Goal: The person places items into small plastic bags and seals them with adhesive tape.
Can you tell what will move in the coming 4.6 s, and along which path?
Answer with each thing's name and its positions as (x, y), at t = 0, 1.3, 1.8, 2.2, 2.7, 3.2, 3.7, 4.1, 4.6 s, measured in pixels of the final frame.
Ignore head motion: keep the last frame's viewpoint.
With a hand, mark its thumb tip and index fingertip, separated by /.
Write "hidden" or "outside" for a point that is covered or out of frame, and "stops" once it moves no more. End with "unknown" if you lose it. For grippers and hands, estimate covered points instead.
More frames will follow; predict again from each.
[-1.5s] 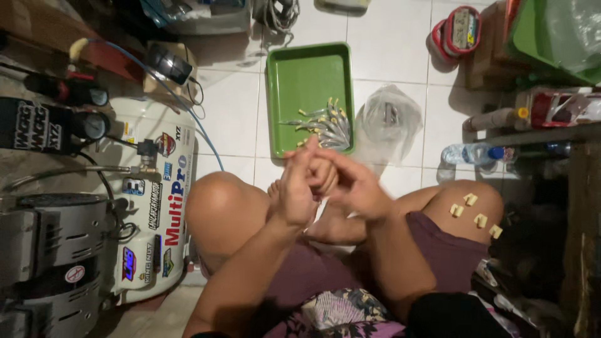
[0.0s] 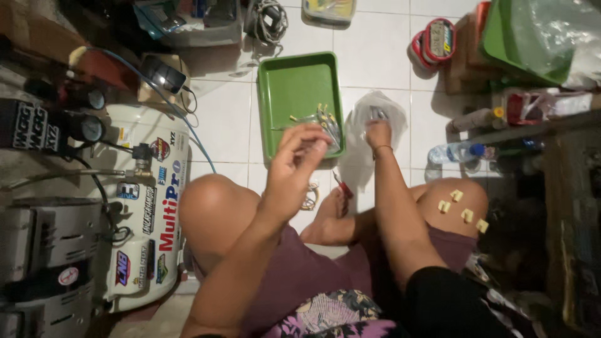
slim silver fishing lure: hidden hidden (358, 167) (361, 182) (361, 190) (342, 157) (344, 160) (353, 176) (358, 198)
piece of yellow masking tape: (483, 226) (483, 226) (483, 226) (483, 226) (483, 226) (481, 226) (479, 226) (473, 205) (389, 172)
left hand: (324, 145)/(331, 140) (337, 149)/(340, 120) (350, 173)/(366, 169) (363, 178)/(370, 189) (364, 179)/(372, 187) (335, 151)/(348, 145) (337, 151)/(352, 150) (348, 159)/(366, 166) (361, 175)/(374, 190)
right hand: (369, 126)/(365, 121) (378, 136)/(355, 146) (361, 195)/(376, 150) (380, 166)/(391, 161) (409, 152)/(406, 158) (492, 205)/(505, 196) (486, 228)/(488, 222) (476, 203)/(477, 195) (391, 167)/(392, 160)

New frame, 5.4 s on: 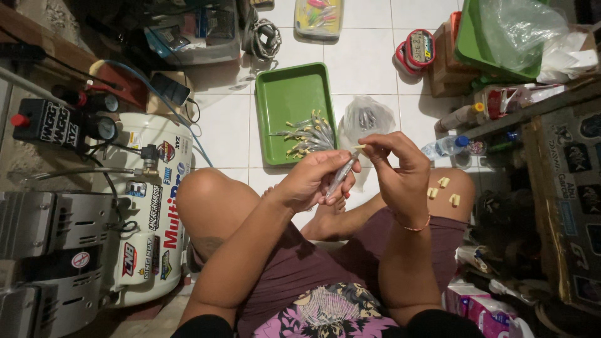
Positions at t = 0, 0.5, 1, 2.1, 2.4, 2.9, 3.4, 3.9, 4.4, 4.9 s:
slim silver fishing lure: (341, 175) (338, 174) (335, 154) (336, 159) (334, 157) (331, 155) (335, 153) stops
piece of yellow masking tape: (360, 146) (358, 146) (354, 138) (351, 140) (357, 142) (349, 139) (350, 139) (356, 143) (363, 142) (360, 140)
left hand: (348, 156)/(354, 169) (347, 157)/(353, 166) (342, 150)/(343, 140) (355, 161)/(347, 150) (353, 157)/(348, 148) (346, 159)/(341, 146) (343, 154)/(342, 145) (350, 160)/(348, 149) (353, 162)/(349, 147) (349, 154)/(349, 142)
right hand: (363, 143)/(360, 138) (354, 147)/(359, 142) (380, 139)/(370, 122) (359, 139)/(355, 139) (368, 137)/(365, 133) (381, 129)/(368, 120) (352, 147)/(353, 149) (355, 146)/(356, 148) (354, 141)/(355, 142) (399, 126)/(364, 123)

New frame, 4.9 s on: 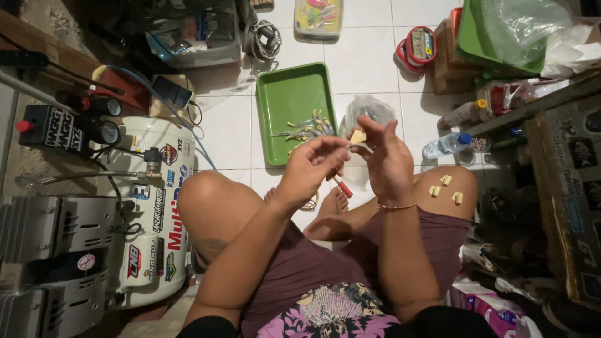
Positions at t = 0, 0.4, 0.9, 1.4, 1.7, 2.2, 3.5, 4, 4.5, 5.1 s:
slim silver fishing lure: (336, 154) (333, 172) (335, 177) (333, 163) (333, 174) (328, 176) hidden hidden hidden hidden
slim silver fishing lure: hidden hidden hidden hidden hidden hidden hidden hidden (366, 114) (331, 142)
piece of yellow masking tape: (358, 137) (359, 151) (354, 155) (331, 132) (327, 141) hidden hidden hidden hidden hidden
left hand: (348, 152)/(347, 140) (343, 150)/(349, 158) (347, 154)/(353, 161) (324, 135)/(333, 133) (323, 133)/(336, 134) (325, 135)/(335, 142) (298, 114)/(302, 99) (309, 113)/(314, 100) (317, 121)/(322, 110) (337, 147)/(342, 135)
right hand: (397, 122)/(362, 120) (367, 141)/(360, 150) (357, 141)/(357, 144) (329, 153)/(320, 163) (330, 163)/(323, 178) (326, 169)/(316, 174) (368, 123)/(368, 116) (362, 113)/(366, 113) (367, 117)/(367, 115) (340, 158)/(357, 119)

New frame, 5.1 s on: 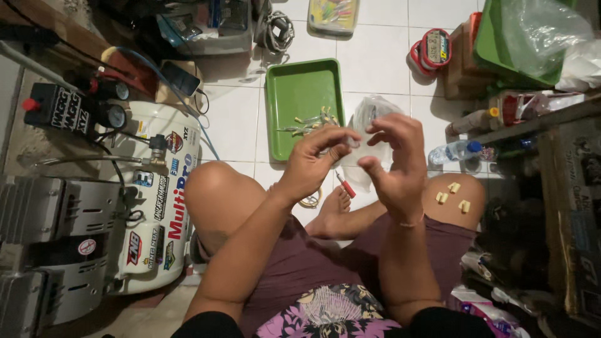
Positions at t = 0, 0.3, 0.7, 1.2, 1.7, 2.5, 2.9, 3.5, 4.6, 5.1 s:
slim silver fishing lure: (347, 143) (358, 155) (356, 151) (359, 159) (341, 141) (338, 136) (352, 163) (347, 174) (346, 174) (349, 151)
piece of yellow masking tape: (464, 206) (464, 206) (464, 206) (464, 206) (464, 206) (468, 207) (408, 179) (371, 146) (369, 141) (364, 137)
left hand: (353, 148)/(359, 137) (363, 159)/(368, 146) (353, 148)/(362, 144) (354, 151)/(366, 152) (339, 141)/(340, 131) (334, 130)/(339, 132) (348, 143)/(365, 151) (355, 152)/(364, 162) (356, 152)/(363, 162) (353, 149)/(356, 142)
right hand: (357, 160)/(376, 121) (365, 151)/(372, 152) (372, 148)/(379, 147) (376, 147)/(384, 145) (464, 192)/(486, 190) (462, 207)/(468, 206) (407, 177)/(409, 171) (375, 141)/(377, 135) (364, 142)/(372, 138) (385, 145)/(382, 128)

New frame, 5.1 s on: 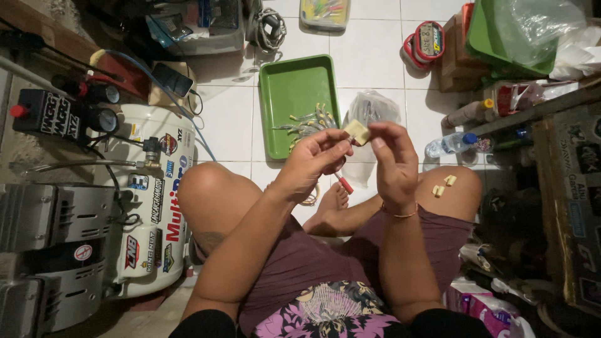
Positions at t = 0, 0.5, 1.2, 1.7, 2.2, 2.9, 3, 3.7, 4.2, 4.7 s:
slim silver fishing lure: (342, 146) (342, 146) (344, 154) (343, 156) (341, 149) (344, 153) (347, 152) (345, 159) (342, 174) (341, 175)
piece of yellow masking tape: (357, 131) (356, 130) (362, 138) (361, 144) (359, 134) (364, 137) (365, 137) (369, 143) (365, 153) (366, 152)
left hand: (346, 144)/(349, 137) (350, 146)/(348, 136) (357, 155)/(356, 146) (358, 162)/(355, 151) (352, 153)/(350, 142) (358, 157)/(357, 142) (359, 157)/(357, 143) (345, 145)/(358, 147) (352, 152)/(363, 163) (355, 152)/(362, 161)
right hand: (377, 138)/(374, 122) (364, 136)/(359, 138) (381, 130)/(387, 118) (378, 135)/(364, 136) (359, 143)/(360, 147) (367, 141)/(369, 139) (378, 138)/(372, 125) (402, 124)/(375, 126) (375, 146)/(368, 153) (369, 149)/(374, 147)

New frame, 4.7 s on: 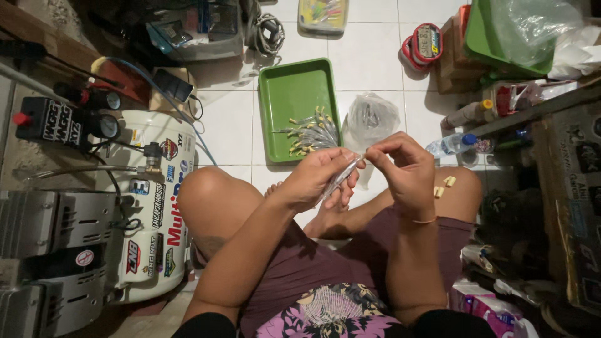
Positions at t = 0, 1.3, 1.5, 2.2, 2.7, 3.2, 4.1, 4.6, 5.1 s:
slim silver fishing lure: (340, 178) (328, 141) (333, 120) hidden hidden hidden hidden hidden hidden
slim silver fishing lure: hidden hidden hidden hidden hidden hidden (366, 116) (338, 134) (333, 138)
piece of yellow masking tape: (362, 156) (322, 117) (331, 94) hidden hidden hidden hidden hidden hidden
left hand: (353, 155)/(361, 164) (321, 129)/(326, 121) (298, 114)/(298, 102) (297, 115)/(304, 100) (308, 110)/(318, 98) (318, 111)/(326, 99) (325, 121)/(333, 112) (335, 137)/(340, 130) (316, 128)/(322, 125)
right hand: (367, 152)/(372, 150) (322, 162)/(322, 150) (333, 128)/(331, 128) (366, 130)/(359, 130) (366, 126)/(366, 128) (370, 123)/(373, 124) (366, 113)/(368, 109) (348, 130)/(342, 123) (336, 152)/(339, 129)

